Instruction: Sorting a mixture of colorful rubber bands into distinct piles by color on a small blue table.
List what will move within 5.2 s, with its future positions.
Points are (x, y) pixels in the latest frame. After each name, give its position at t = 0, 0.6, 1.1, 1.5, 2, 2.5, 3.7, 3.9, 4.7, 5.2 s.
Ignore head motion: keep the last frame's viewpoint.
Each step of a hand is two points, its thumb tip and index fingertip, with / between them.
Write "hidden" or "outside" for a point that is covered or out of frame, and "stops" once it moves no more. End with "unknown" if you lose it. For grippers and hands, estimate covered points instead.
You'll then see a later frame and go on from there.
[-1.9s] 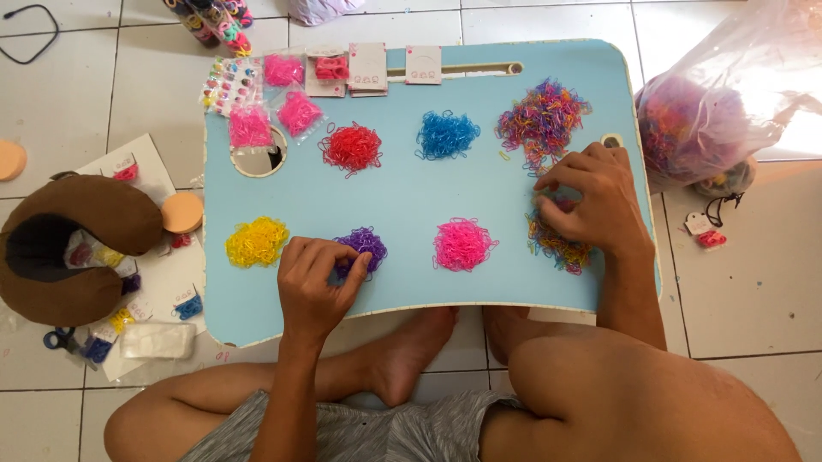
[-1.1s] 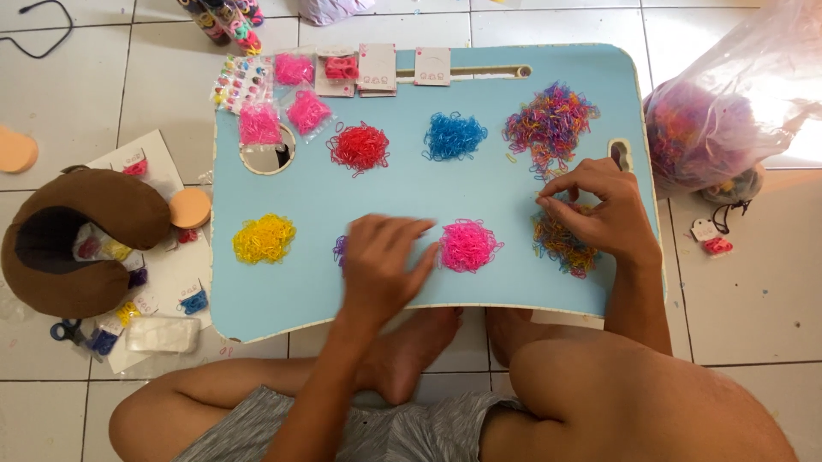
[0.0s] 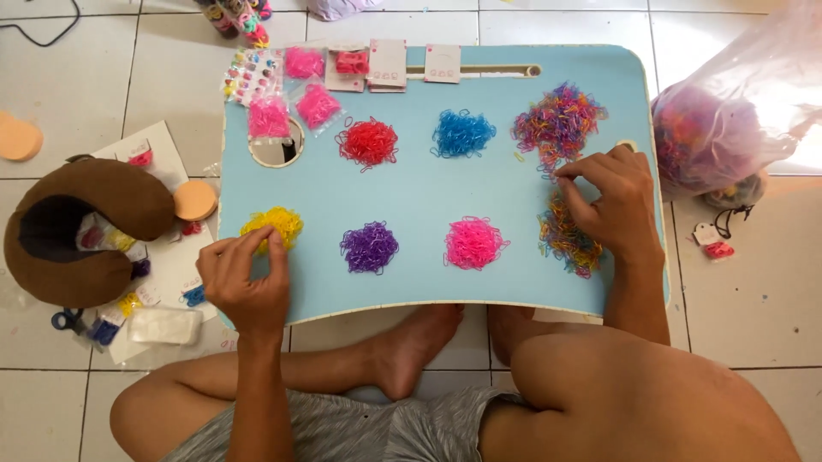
red rubber band: hidden hidden hidden hidden (591, 260) (588, 255) (472, 221) (479, 216) (379, 133) hidden
left hand: (273, 236)/(269, 228) (283, 228)/(276, 228) (302, 228)/(294, 224) (302, 226)/(294, 221) (298, 232)/(294, 222) (297, 232)/(292, 222) (481, 235)/(472, 214) (478, 224)/(474, 209) (377, 137)/(377, 131) (363, 142)/(361, 127)
right hand: (565, 180)/(561, 177) (562, 171)/(558, 173) (568, 181)/(566, 182) (584, 179)/(579, 175) (601, 273)/(605, 261) (593, 260)/(598, 260) (481, 217)/(480, 223) (487, 210)/(485, 215) (514, 200)/(513, 179) (574, 209)/(575, 186)

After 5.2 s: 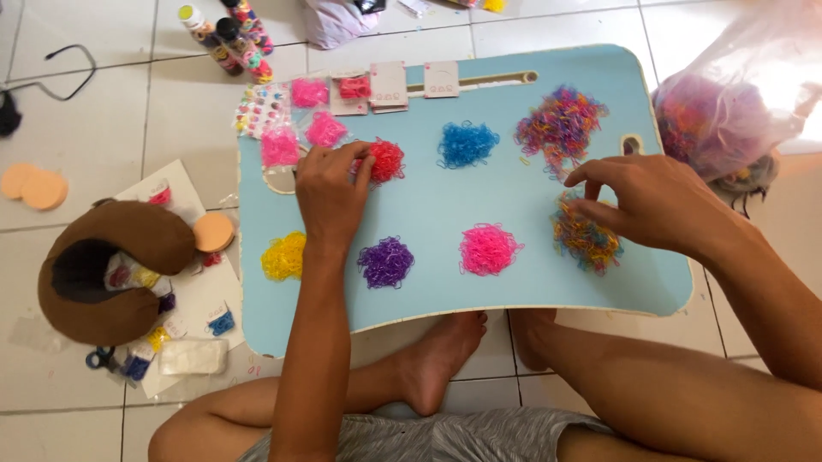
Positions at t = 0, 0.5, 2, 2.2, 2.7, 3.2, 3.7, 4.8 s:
blue rubber band: hidden hidden (565, 210) (562, 193) (517, 161) hidden hidden hidden
left hand: (367, 160)/(364, 146) (368, 149)/(361, 133) (361, 144)/(353, 130) (360, 145)/(352, 130) (360, 147)/(354, 133) (357, 152)/(349, 132) (356, 151)/(350, 134) (362, 145)/(357, 133)
right hand: (579, 208)/(578, 186) (591, 230)/(589, 224) (573, 214)/(574, 215) (572, 191)/(570, 195) (529, 169)/(526, 164) (497, 127)/(492, 123) (601, 183)/(594, 174) (625, 201)/(620, 193)

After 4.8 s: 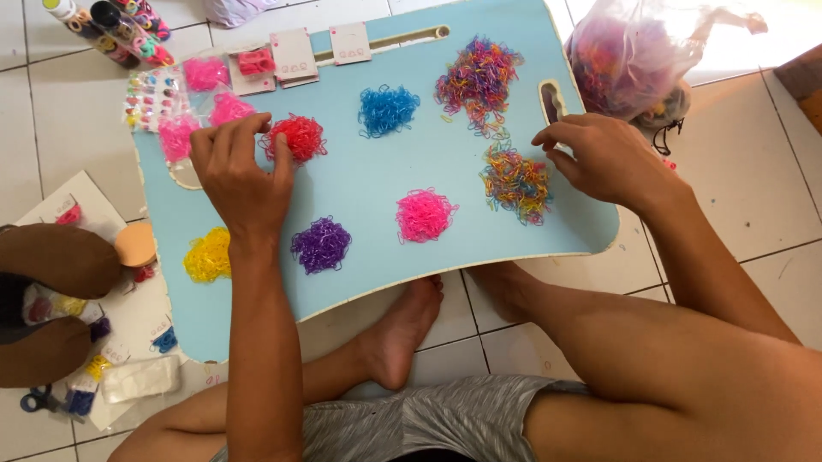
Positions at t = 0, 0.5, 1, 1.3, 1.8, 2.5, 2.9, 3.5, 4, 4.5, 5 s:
left hand: (278, 130)/(269, 116) (278, 132)/(269, 120) (279, 134)/(272, 123) (275, 135)/(268, 125) (275, 136)/(269, 126) (276, 137)/(268, 126) (277, 138)/(268, 126) (277, 138)/(270, 127) (278, 139)/(270, 127) (272, 142)/(264, 128) (270, 145)/(265, 128)
right hand: (555, 158)/(550, 151) (496, 176)/(488, 164) (547, 134)/(540, 125) (531, 112)/(524, 98) (511, 109)/(512, 104) (512, 111)/(515, 107) (508, 115)/(512, 113) (515, 118)/(512, 109) (516, 118)/(519, 115) (522, 131)/(526, 128) (518, 126)/(520, 122)

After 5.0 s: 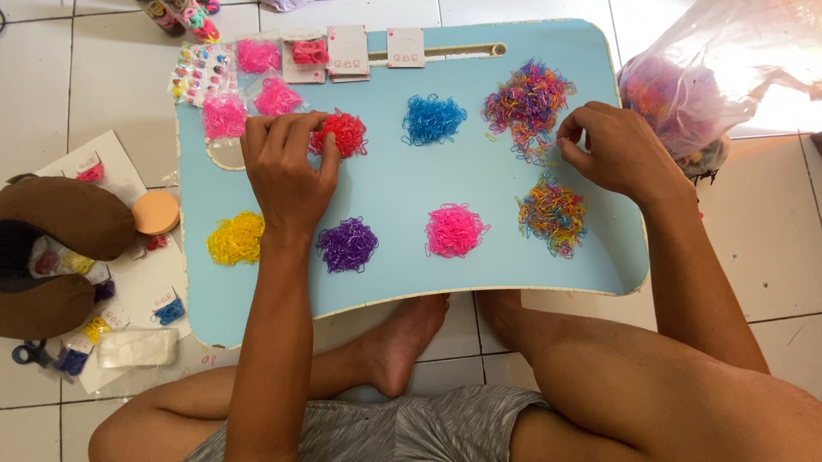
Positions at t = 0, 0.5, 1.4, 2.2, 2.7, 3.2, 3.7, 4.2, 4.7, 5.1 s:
pink rubber band: (559, 140) (477, 200) hidden hidden hidden hidden hidden hidden hidden hidden
purple rubber band: hidden hidden hidden (540, 159) (513, 163) (450, 219) (342, 232) hidden hidden hidden
yellow rubber band: hidden hidden hidden hidden hidden hidden (484, 190) (484, 190) (465, 204) (457, 251)
left hand: (324, 133)/(323, 116) (331, 126)/(327, 115) (331, 129)/(327, 117) (333, 130)/(331, 119) (417, 178)/(418, 167) (447, 226)/(449, 216) (339, 239)/(340, 231) (345, 244)/(346, 241) (390, 246)/(381, 225) (453, 250)/(454, 247)
right hand: (570, 146)/(573, 143) (503, 202)/(502, 189) (432, 249)/(427, 241) (542, 157)/(551, 158) (521, 167)/(515, 169) (469, 221)/(465, 208) (565, 171)/(566, 163) (519, 193)/(516, 188) (471, 207)/(474, 205) (462, 251)/(454, 254)

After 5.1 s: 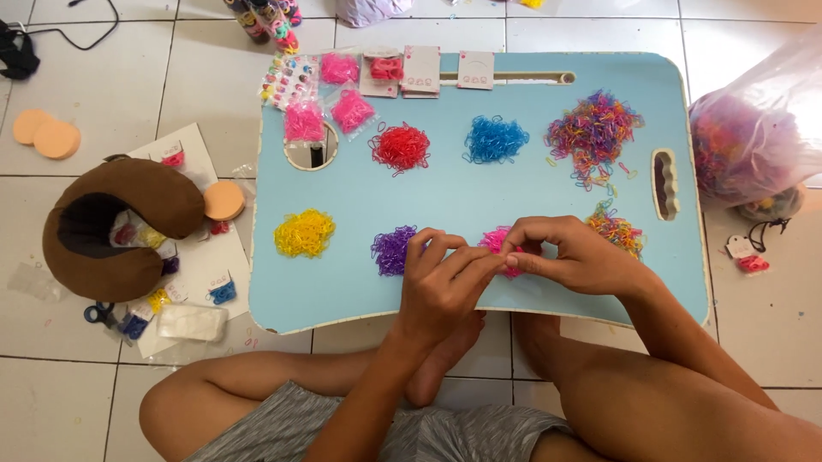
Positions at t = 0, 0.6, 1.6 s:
yellow rubber band: (505, 259) (276, 221) hidden
left hand: (502, 258)/(504, 255) (277, 226)/(271, 224) (353, 225)/(341, 212)
right hand: (510, 261)/(501, 263) (516, 258)/(504, 245) (618, 232)/(619, 222)

